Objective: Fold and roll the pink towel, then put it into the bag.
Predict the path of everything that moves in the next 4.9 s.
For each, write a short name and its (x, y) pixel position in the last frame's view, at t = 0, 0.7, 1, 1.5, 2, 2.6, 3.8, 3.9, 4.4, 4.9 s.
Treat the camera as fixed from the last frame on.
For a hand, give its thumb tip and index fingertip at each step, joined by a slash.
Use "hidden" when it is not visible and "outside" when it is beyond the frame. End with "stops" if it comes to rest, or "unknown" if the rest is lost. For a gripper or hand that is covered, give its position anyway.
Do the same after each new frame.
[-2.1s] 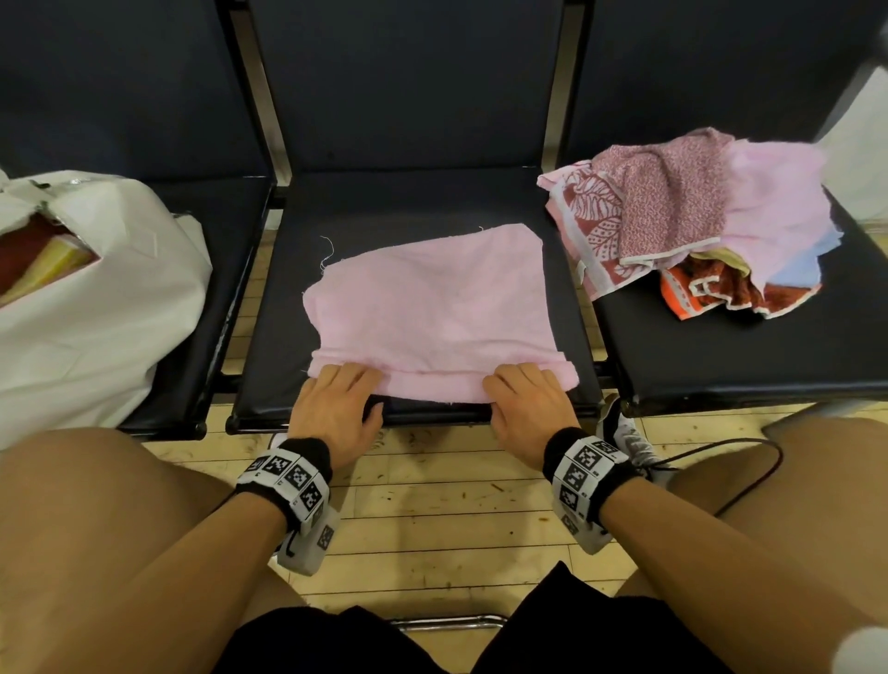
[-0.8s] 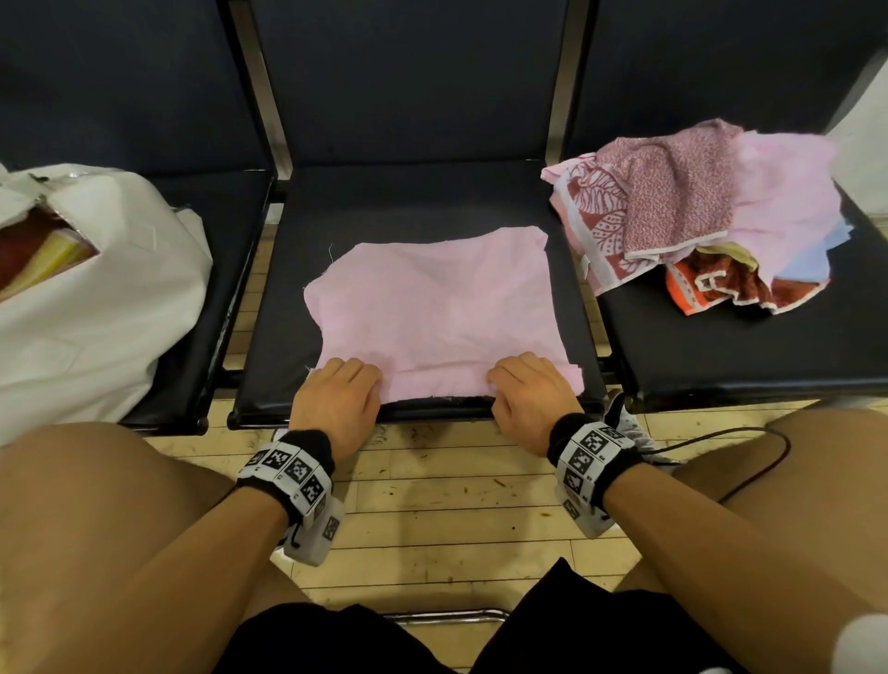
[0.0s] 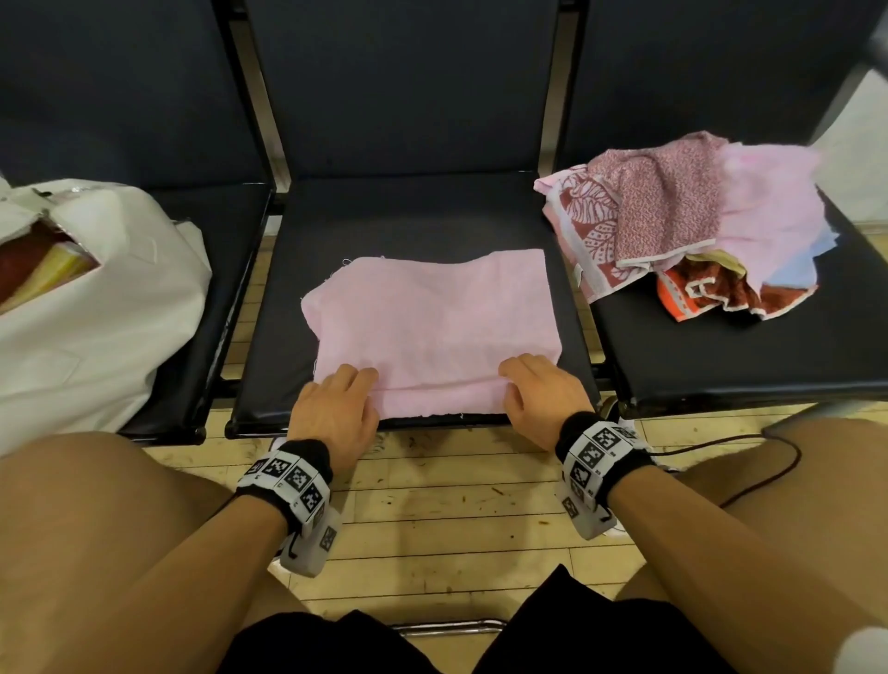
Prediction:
pink towel: (438, 341) (438, 339) (441, 351) (442, 350) (444, 357) (443, 357) (444, 362) (445, 361) (444, 356) (445, 373)
left hand: (367, 405)/(373, 382) (361, 408)/(370, 388) (370, 405)/(375, 386) (366, 424)/(383, 394) (363, 412)/(380, 386) (371, 406)/(378, 391) (376, 395)/(381, 376) (363, 405)/(382, 380) (367, 399)/(381, 371) (366, 408)/(386, 388)
right hand: (515, 392)/(504, 377) (511, 400)/(494, 379) (513, 398)/(504, 385) (505, 413)/(489, 393) (521, 403)/(498, 390) (506, 401)/(494, 381) (508, 392)/(497, 375) (511, 393)/(497, 381) (505, 395)/(493, 374) (504, 395)/(493, 388)

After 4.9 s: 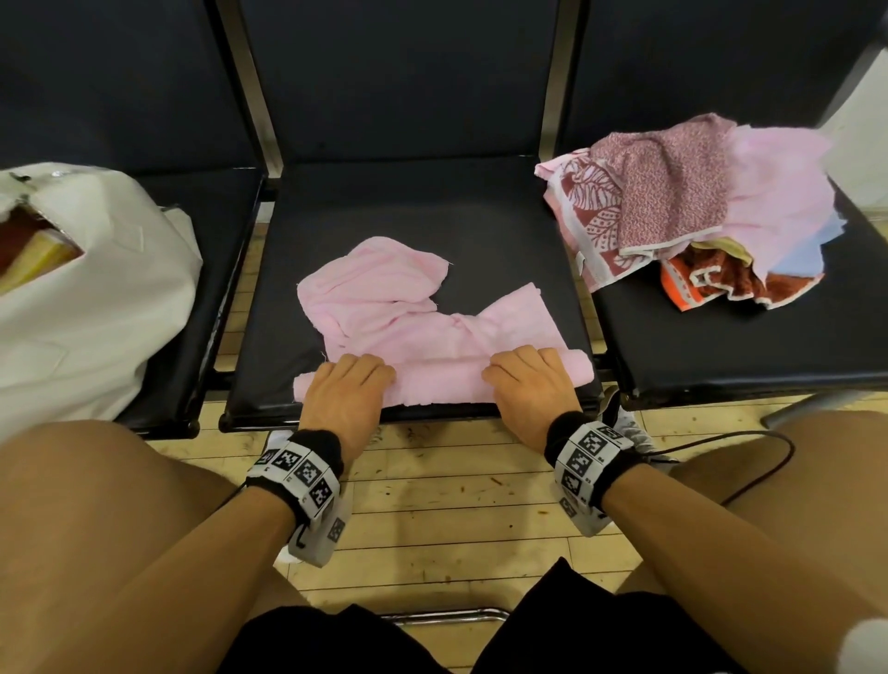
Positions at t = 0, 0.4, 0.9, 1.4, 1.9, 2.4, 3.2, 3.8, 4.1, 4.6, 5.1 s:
pink towel: (444, 364) (443, 360) (424, 311) (400, 138) (432, 357) (435, 361) (438, 368) (440, 381) (441, 379) (443, 381) (441, 389)
left hand: (363, 400)/(383, 380) (359, 416)/(381, 373) (274, 342)/(294, 309) (229, 158)/(226, 123) (316, 400)/(332, 369) (365, 422)/(378, 386) (384, 402)/(387, 389) (373, 396)/(382, 362) (369, 401)/(383, 382) (385, 403)/(389, 378) (376, 409)/(382, 394)
right hand: (504, 387)/(493, 380) (493, 394)/(496, 367) (565, 319)/(540, 290) (584, 114)/(567, 70) (546, 395)/(521, 365) (508, 412)/(480, 388) (494, 405)/(480, 393) (497, 385)/(490, 372) (502, 399)/(488, 390) (499, 392)/(485, 372) (487, 404)/(482, 388)

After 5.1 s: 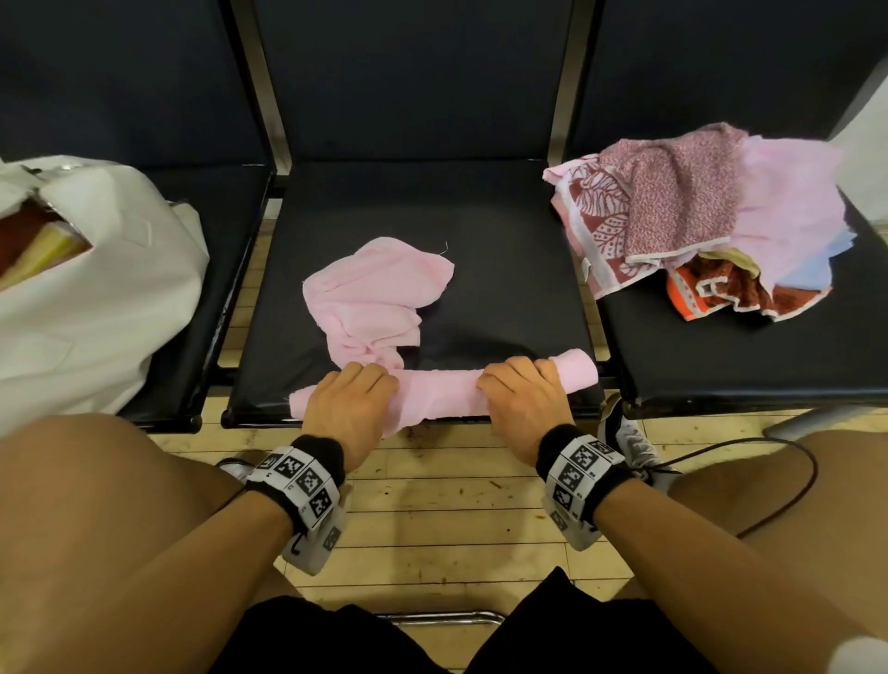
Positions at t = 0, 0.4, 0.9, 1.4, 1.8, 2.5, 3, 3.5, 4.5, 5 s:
pink towel: (443, 392) (441, 383) (428, 370) (246, 244) (4, 200) outside outside outside outside outside
pink towel: (375, 295) (375, 295) (375, 295) (375, 295) (375, 295) (375, 295) (375, 295) (375, 295) (374, 293) (392, 305)
left hand: (377, 410)/(383, 395) (386, 406)/(382, 371) (358, 410)/(359, 366) (169, 301)/(160, 258) outside outside outside (6, 237)/(3, 216) (391, 360)/(365, 339) (378, 260)/(353, 252)
right hand: (489, 408)/(484, 392) (485, 402)/(490, 369) (507, 390)/(479, 353) (366, 246)/(322, 208) (158, 196)/(89, 165) outside outside (65, 227)/(60, 225) (388, 331)/(394, 332) (398, 205)/(414, 214)

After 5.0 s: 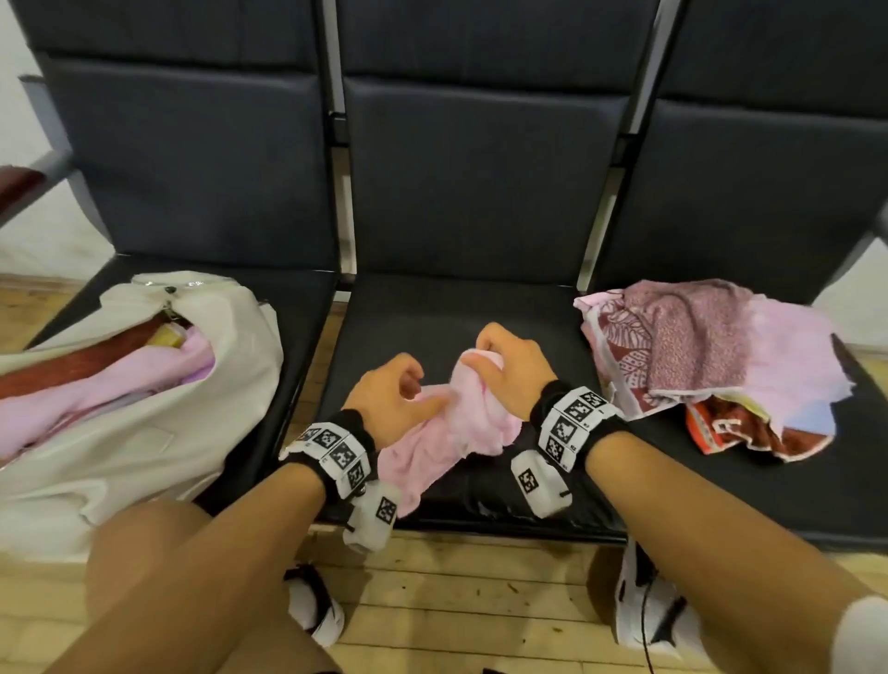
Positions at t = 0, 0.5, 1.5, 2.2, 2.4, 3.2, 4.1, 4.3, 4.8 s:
pink towel: (451, 428) (481, 384) (467, 303) (469, 348) (465, 367) (464, 418) (466, 419) (465, 417) (467, 431)
left hand: (449, 397)/(424, 382) (442, 319)/(452, 320) (362, 160)/(378, 147) (385, 297)/(388, 297) (391, 402)/(384, 405) (362, 478)/(360, 492) (425, 508)/(424, 492) (415, 496)/(416, 483) (410, 495)/(408, 473)
right hand: (468, 352)/(480, 359) (509, 280)/(515, 290) (602, 155)/(580, 153) (558, 310)/(555, 314) (556, 400)/(556, 405) (554, 495)/(549, 490) (525, 516)/(517, 503) (536, 523)/(520, 503) (531, 509)/(523, 498)

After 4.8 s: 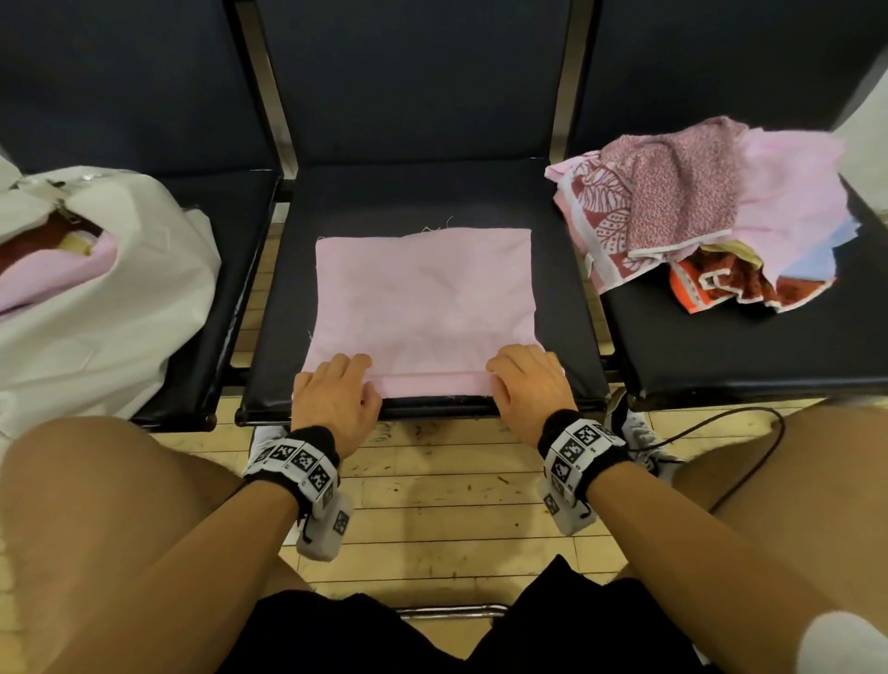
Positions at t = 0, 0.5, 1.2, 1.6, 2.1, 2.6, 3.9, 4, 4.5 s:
left hand: (371, 387)/(368, 367) (389, 396)/(381, 385) (368, 390)/(376, 375) (378, 392)/(376, 379) (364, 387)/(367, 373) (375, 381)/(373, 375) (375, 384)/(374, 373) (374, 388)/(371, 374) (383, 395)/(376, 383)
right hand: (502, 388)/(493, 378) (488, 398)/(486, 383) (508, 399)/(494, 391) (503, 394)/(493, 380) (518, 394)/(502, 382) (504, 390)/(498, 381) (500, 375)/(495, 370) (502, 378)/(500, 380) (497, 394)/(493, 381)

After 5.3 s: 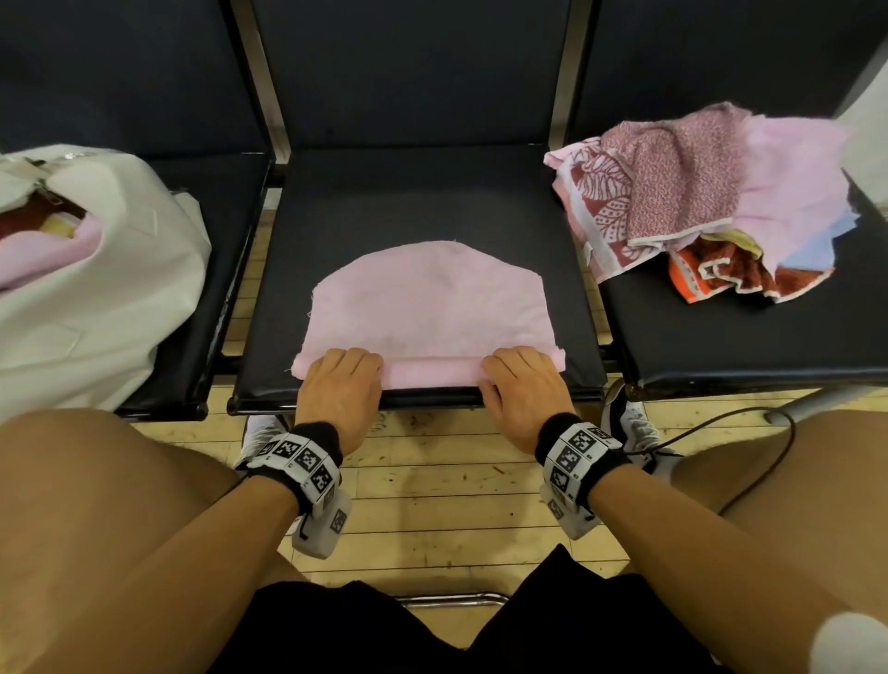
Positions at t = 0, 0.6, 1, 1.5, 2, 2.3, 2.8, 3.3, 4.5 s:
pink towel: (430, 322) (429, 326) (427, 324) (429, 320) (430, 332) (429, 330) (428, 337) (428, 336) (429, 348)
left hand: (373, 381)/(374, 375) (370, 377)/(373, 359) (364, 380)/(370, 374) (373, 368)/(372, 361) (368, 372)/(372, 373) (389, 387)/(377, 373) (375, 378)/(370, 369) (366, 372)/(374, 349) (381, 375)/(381, 378)
right hand: (487, 385)/(487, 377) (495, 367)/(495, 359) (497, 380)/(488, 367) (500, 366)/(494, 359) (506, 376)/(498, 372) (489, 388)/(491, 373) (501, 369)/(509, 374) (513, 384)/(492, 376) (479, 387)/(490, 387)

